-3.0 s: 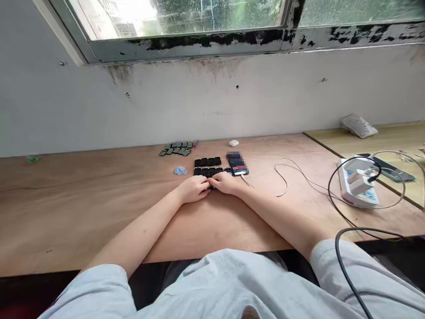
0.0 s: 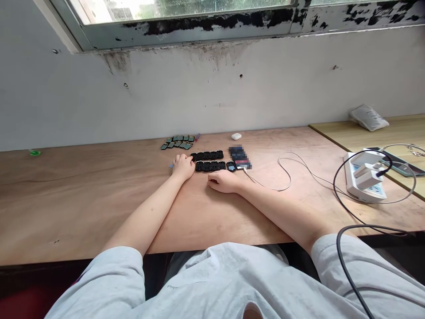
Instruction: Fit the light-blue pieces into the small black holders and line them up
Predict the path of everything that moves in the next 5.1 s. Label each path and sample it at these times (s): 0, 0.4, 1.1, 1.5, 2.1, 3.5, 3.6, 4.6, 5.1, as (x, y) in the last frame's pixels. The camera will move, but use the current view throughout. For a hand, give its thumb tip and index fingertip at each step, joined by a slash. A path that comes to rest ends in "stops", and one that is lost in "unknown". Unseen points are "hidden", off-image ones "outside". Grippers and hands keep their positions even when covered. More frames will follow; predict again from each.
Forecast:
left hand: (191, 162)/(194, 160) (195, 161)/(195, 159) (197, 158)/(196, 158) (200, 158)/(199, 157) (202, 161)/(202, 158) (204, 164)/(205, 162) stops
right hand: (210, 183)/(214, 186) (210, 182)/(213, 185) (210, 182)/(212, 185) (210, 183)/(212, 185) (211, 177)/(213, 180) (214, 175)/(215, 176) (213, 176)/(215, 177) (214, 175)/(216, 176) (215, 174)/(217, 174)

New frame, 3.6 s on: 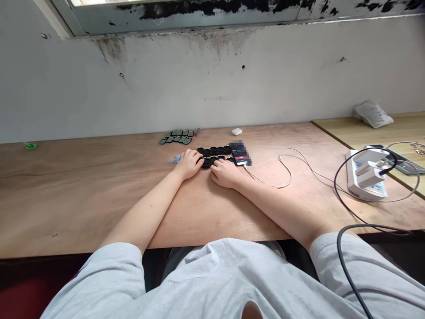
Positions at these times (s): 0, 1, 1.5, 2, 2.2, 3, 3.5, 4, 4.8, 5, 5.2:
small black holder: (231, 159) (231, 159) hidden hidden hidden hidden hidden hidden (212, 178) (212, 177) (212, 174)
left hand: (203, 159)/(204, 157) (203, 159)/(203, 158) (202, 159)/(203, 158) (203, 160)/(203, 158) (203, 160)/(204, 158) (203, 160)/(203, 158) (202, 159)/(203, 157) (202, 161)/(205, 160) (218, 180)/(220, 178) (216, 178)/(219, 176) (214, 172)/(217, 173)
right hand: (212, 172)/(214, 173) (213, 171)/(215, 172) (214, 170)/(216, 170) (214, 170)/(217, 170) (214, 170)/(217, 170) (214, 169)/(217, 170) (215, 165)/(217, 167) (209, 171)/(209, 172) (215, 168)/(212, 170) (215, 166)/(211, 168) (214, 161)/(213, 166)

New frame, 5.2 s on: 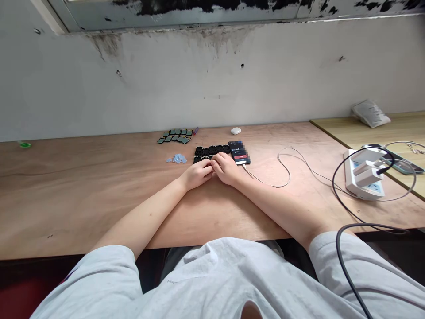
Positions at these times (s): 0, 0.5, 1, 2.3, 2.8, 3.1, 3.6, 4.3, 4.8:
small black holder: (210, 173) (209, 164) (206, 163) (206, 164) (204, 162) (198, 160) (204, 166) (195, 177) (187, 159)
left hand: (213, 171)/(216, 173) (211, 169)/(212, 161) (212, 171)/(210, 152) (212, 171)/(211, 156) (212, 169)/(209, 151) (206, 165)/(202, 151) (210, 173)/(210, 155) (204, 184)/(202, 173) (198, 167)/(190, 153)
right hand: (213, 161)/(212, 165) (212, 159)/(210, 160) (207, 169)/(210, 170) (208, 170)/(210, 169) (208, 169)/(209, 168) (210, 170)/(207, 169) stops

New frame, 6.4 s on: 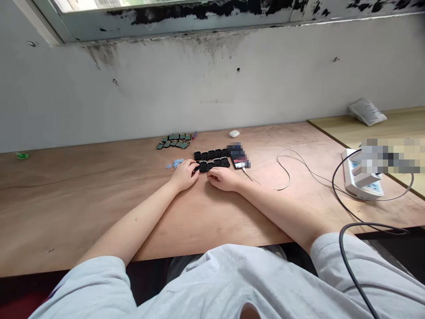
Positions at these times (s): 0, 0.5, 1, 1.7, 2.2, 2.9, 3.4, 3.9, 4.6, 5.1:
small black holder: (195, 170) (198, 167) (199, 165) (200, 166) (190, 162) (173, 159) (177, 160) (174, 163) (193, 171) (197, 170)
left hand: (199, 170)/(201, 166) (200, 168)/(202, 165) (199, 167)/(201, 162) (196, 170)/(198, 163) (184, 160)/(186, 163) (163, 151)/(164, 158) (168, 150)/(170, 159) (168, 150)/(169, 159) (192, 161)/(187, 169) (197, 174)/(199, 172)

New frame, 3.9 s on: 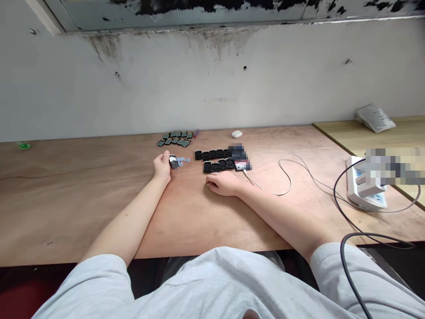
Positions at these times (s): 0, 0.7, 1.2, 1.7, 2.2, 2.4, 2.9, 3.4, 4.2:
small black holder: (173, 162) (192, 171) (197, 170) (202, 167) (206, 167) (206, 167) (206, 165) (199, 165) (199, 165)
left hand: (168, 148)/(169, 158) (192, 161)/(186, 168) (197, 174)/(199, 172) (206, 169)/(205, 157) (213, 174)/(212, 156) (213, 173)/(213, 156) (212, 170)/(213, 157) (191, 161)/(190, 156) (188, 163)/(188, 162)
right hand: (210, 184)/(209, 185) (209, 184)/(209, 185) (209, 184)/(209, 185) (213, 175)/(212, 177) (217, 165)/(221, 162) (216, 165)/(221, 159) (216, 164)/(221, 161) (217, 167)/(222, 163) (218, 171)/(227, 177)

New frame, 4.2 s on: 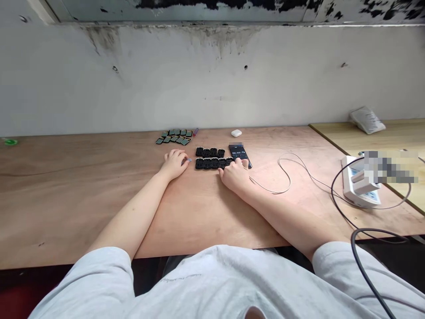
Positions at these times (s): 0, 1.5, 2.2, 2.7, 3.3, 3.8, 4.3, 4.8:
small black holder: hidden (208, 185) (211, 183) (212, 180) (210, 181) (191, 148) (198, 151) (200, 153)
left hand: (188, 161)/(188, 160) (206, 176)/(207, 177) (210, 187)/(214, 182) (207, 187)/(214, 182) (207, 185)/(213, 181) (191, 155)/(191, 153) (197, 154)/(198, 156) (183, 160)/(184, 156)
right hand: (219, 169)/(227, 176) (212, 184)/(212, 182) (212, 185)/(214, 182) (212, 184)/(216, 182) (212, 184)/(215, 182) (217, 175)/(213, 171) (218, 175)/(215, 173) (221, 168)/(226, 167)

